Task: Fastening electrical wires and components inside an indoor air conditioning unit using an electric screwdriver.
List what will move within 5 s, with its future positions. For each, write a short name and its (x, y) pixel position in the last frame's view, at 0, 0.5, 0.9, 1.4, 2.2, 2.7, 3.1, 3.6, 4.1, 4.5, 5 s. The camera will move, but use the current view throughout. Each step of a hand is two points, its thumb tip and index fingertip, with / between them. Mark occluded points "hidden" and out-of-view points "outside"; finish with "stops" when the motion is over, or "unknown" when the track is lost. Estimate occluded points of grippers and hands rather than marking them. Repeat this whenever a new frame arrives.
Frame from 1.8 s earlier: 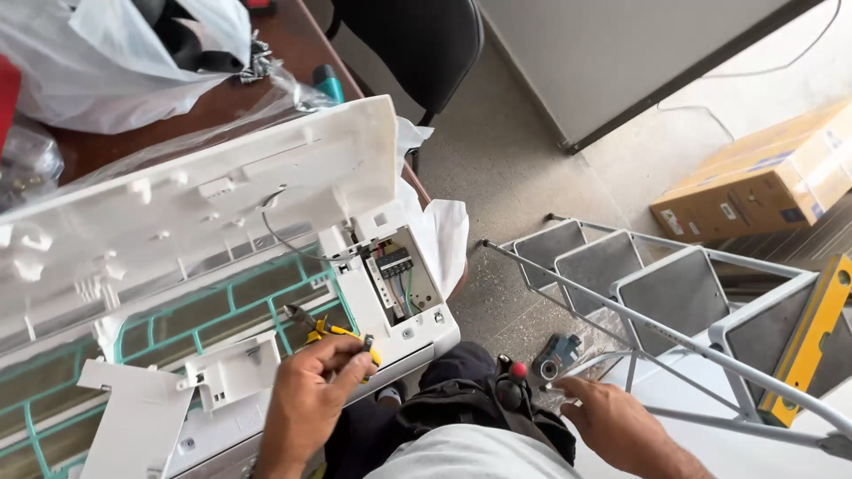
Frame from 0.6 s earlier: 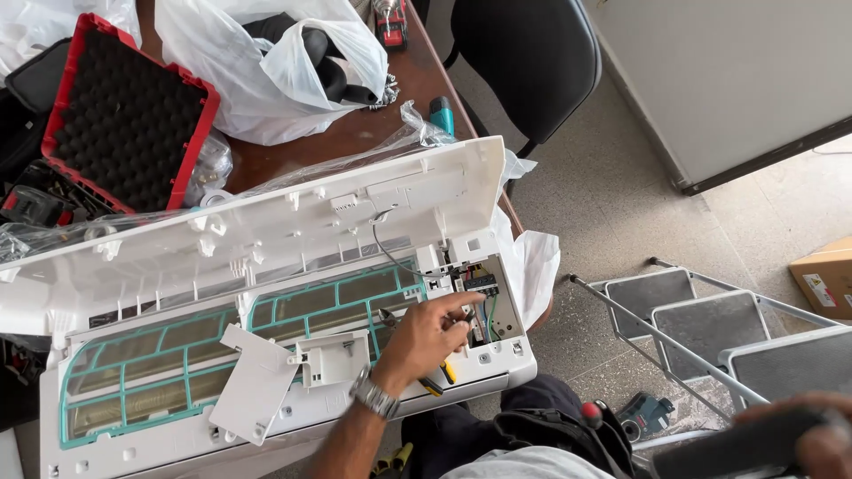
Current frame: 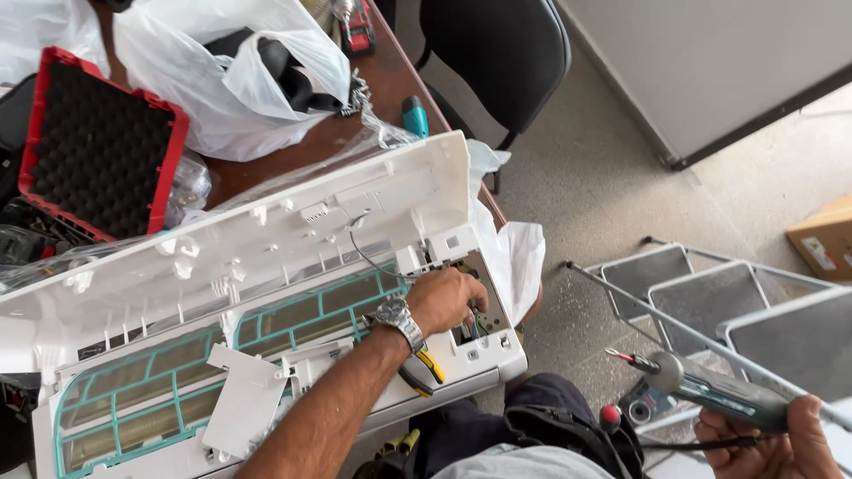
dark grey electric screwdriver: (719, 392) (711, 401) (718, 402) (701, 386) (522, 321) (500, 320) (483, 317) (472, 323) (472, 324) (474, 325) (480, 336)
right hand: (809, 395)/(728, 391) (802, 408)/(722, 398) (817, 412)/(738, 399) (802, 402)/(750, 385) (531, 334)/(542, 307) (498, 337)/(511, 306) (470, 336)/(486, 302) (466, 343)/(477, 312) (466, 343)/(477, 315) (471, 343)/(479, 309) (482, 356)/(493, 319)

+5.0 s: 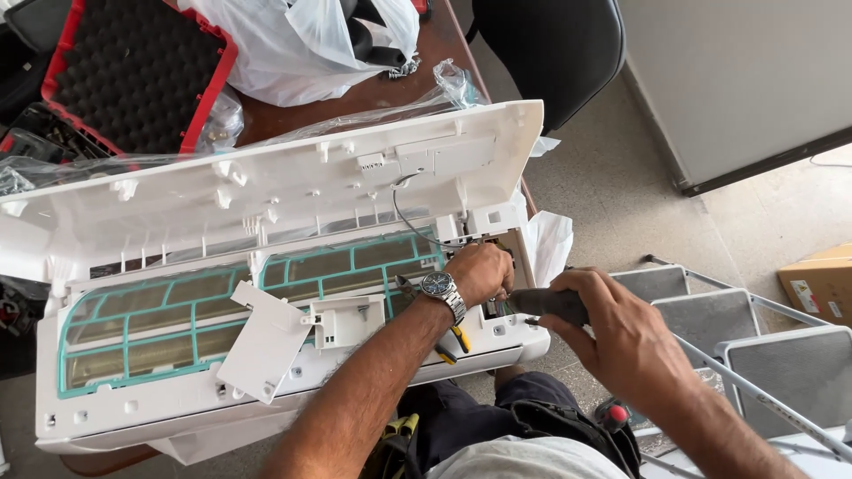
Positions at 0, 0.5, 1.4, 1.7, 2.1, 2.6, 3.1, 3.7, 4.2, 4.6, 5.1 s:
dark grey electric screwdriver: (546, 303) (535, 299) (524, 297) (522, 298) (516, 298) (549, 284) (569, 297) (568, 301) (610, 334) (574, 325) (542, 306)
left hand: (509, 291)/(508, 287) (496, 287)/(505, 291) (497, 270)/(506, 297) (497, 272)/(506, 298) (481, 285)/(507, 295) (487, 279)/(511, 287) (494, 272)/(500, 291) (494, 280)/(494, 290) (499, 296)/(491, 292) stops
right hand: (546, 322)/(560, 288) (535, 315)/(548, 286) (523, 314)/(527, 284) (523, 313)/(527, 284) (514, 315)/(516, 283) (552, 302)/(564, 273) (571, 315)/(581, 285) (570, 319)/(584, 291) (606, 343)/(632, 327) (565, 340)/(592, 312) (535, 323)/(556, 291)

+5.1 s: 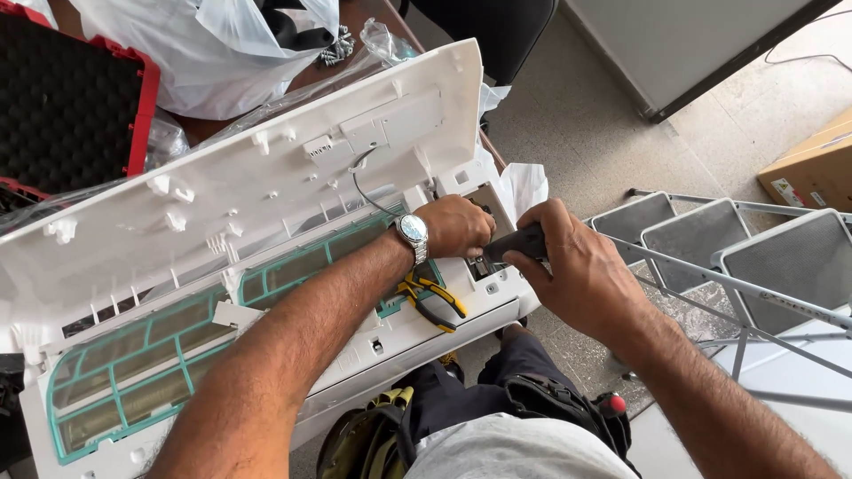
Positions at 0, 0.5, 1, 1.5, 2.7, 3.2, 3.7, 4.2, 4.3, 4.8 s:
dark grey electric screwdriver: (516, 243) (511, 246) (509, 251) (511, 250) (504, 246) (497, 247) (497, 250) (495, 248) (508, 237) (536, 239)
left hand: (482, 251)/(475, 249) (480, 250)/(477, 248) (479, 248)/(475, 247) (479, 249)/(476, 247) (484, 237)/(485, 248) (489, 232)/(486, 241) (487, 235)/(487, 241) (496, 229)/(481, 243) (496, 234)/(485, 250) (483, 229)/(485, 254)
right hand: (513, 262)/(526, 225) (503, 263)/(516, 226) (504, 269)/(512, 236) (508, 270)/(519, 237) (496, 264)/(506, 236) (491, 268)/(500, 233) (489, 270)/(500, 237) (495, 270)/(493, 246) (509, 264)/(509, 232) (537, 258)/(537, 222)

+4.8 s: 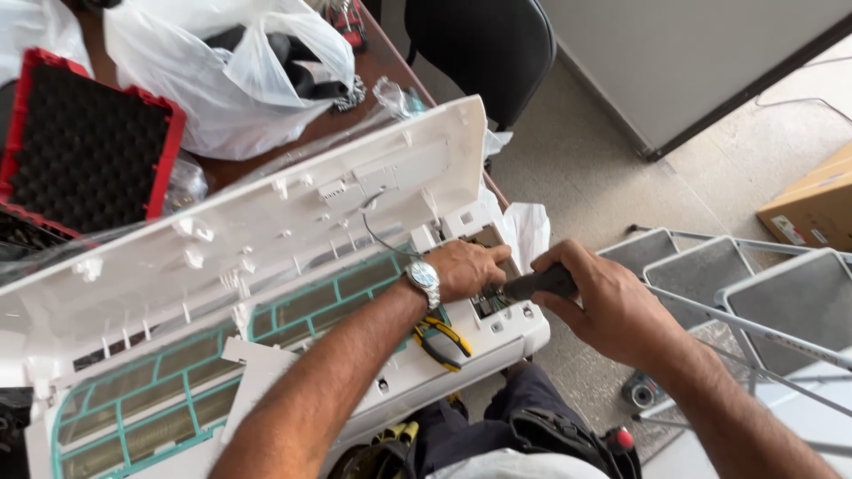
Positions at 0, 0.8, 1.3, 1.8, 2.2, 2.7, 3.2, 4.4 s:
dark grey electric screwdriver: (539, 283) (532, 278) (535, 284) (536, 281) (546, 279) (539, 275) (523, 277) (524, 273)
left hand: (487, 270)/(490, 294) (486, 270)/(493, 288) (492, 269)/(490, 288) (475, 282)/(476, 292) (478, 286)/(472, 293) (487, 300)/(487, 290) (482, 297)/(482, 290) (480, 297)/(481, 294)
right hand: (541, 302)/(540, 267) (538, 297)/(537, 265) (538, 303)/(539, 273) (541, 300)/(539, 267) (545, 298)/(555, 270) (534, 290)/(547, 264) (518, 292)/(522, 267) (520, 287)/(522, 262)

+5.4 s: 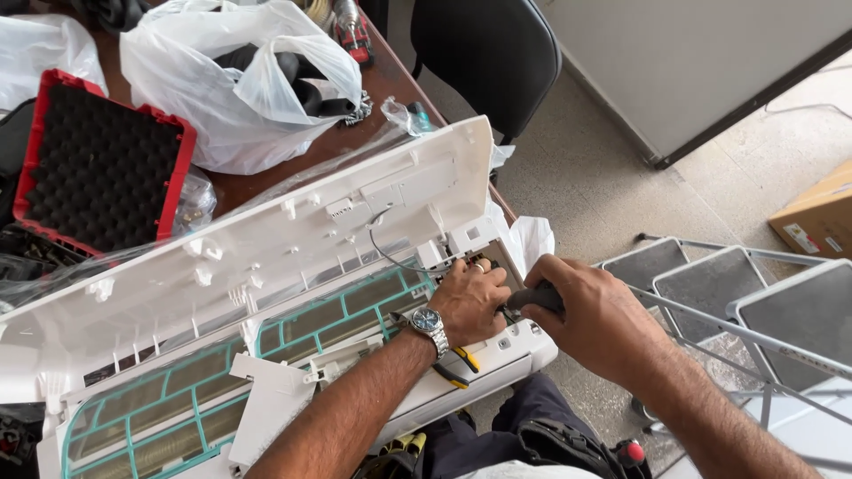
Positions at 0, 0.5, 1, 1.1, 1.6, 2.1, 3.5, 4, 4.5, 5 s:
dark grey electric screwdriver: (534, 298) (549, 295) (641, 301) (641, 305) (650, 311) (651, 315) (541, 350) (550, 340) (535, 296) (511, 298)
left hand: (496, 314)/(495, 305) (491, 318)/(496, 311) (489, 302)/(505, 310) (487, 292)/(506, 309) (489, 294)/(503, 306) (482, 292)/(510, 311) (492, 299)/(507, 305) (486, 300)/(502, 306) (485, 304)/(503, 309) (488, 317)/(504, 305)
right hand: (533, 314)/(534, 293) (538, 314)/(545, 267) (662, 274)/(666, 275) (662, 280)/(664, 279) (668, 291)/(675, 288) (669, 288)/(669, 291) (508, 331)/(519, 338) (521, 305)/(522, 312) (536, 307)/(541, 268) (508, 314)/(517, 272)

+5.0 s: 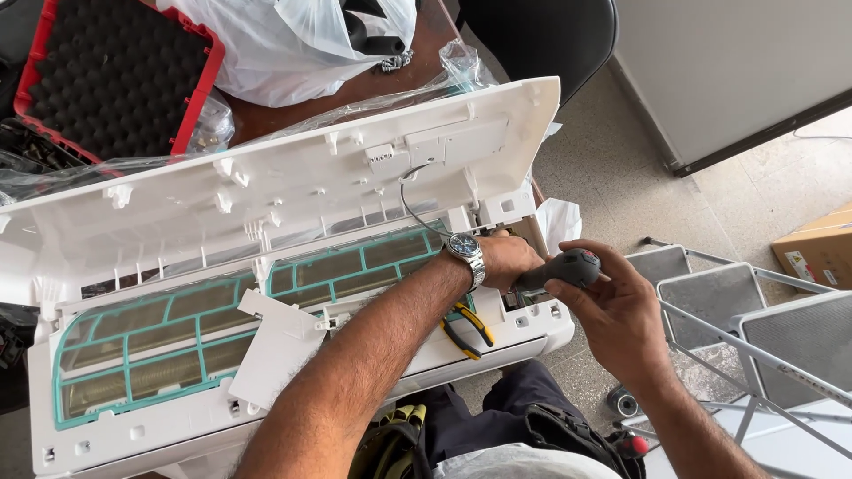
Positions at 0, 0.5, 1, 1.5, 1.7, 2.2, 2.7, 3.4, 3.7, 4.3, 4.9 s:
dark grey electric screwdriver: (556, 273) (556, 280) (552, 280) (540, 291) (545, 287) (606, 274) (584, 343) (564, 337) (568, 333) (607, 273) (565, 271)
right hand: (551, 288)/(566, 247) (544, 301)/(561, 258) (547, 299)/(560, 259) (523, 305)/(538, 271) (533, 302)/(553, 265) (614, 275)/(630, 251) (554, 298)/(537, 311) (534, 299)/(536, 307) (541, 295)/(539, 308) (593, 256)/(593, 249) (548, 274)/(570, 246)

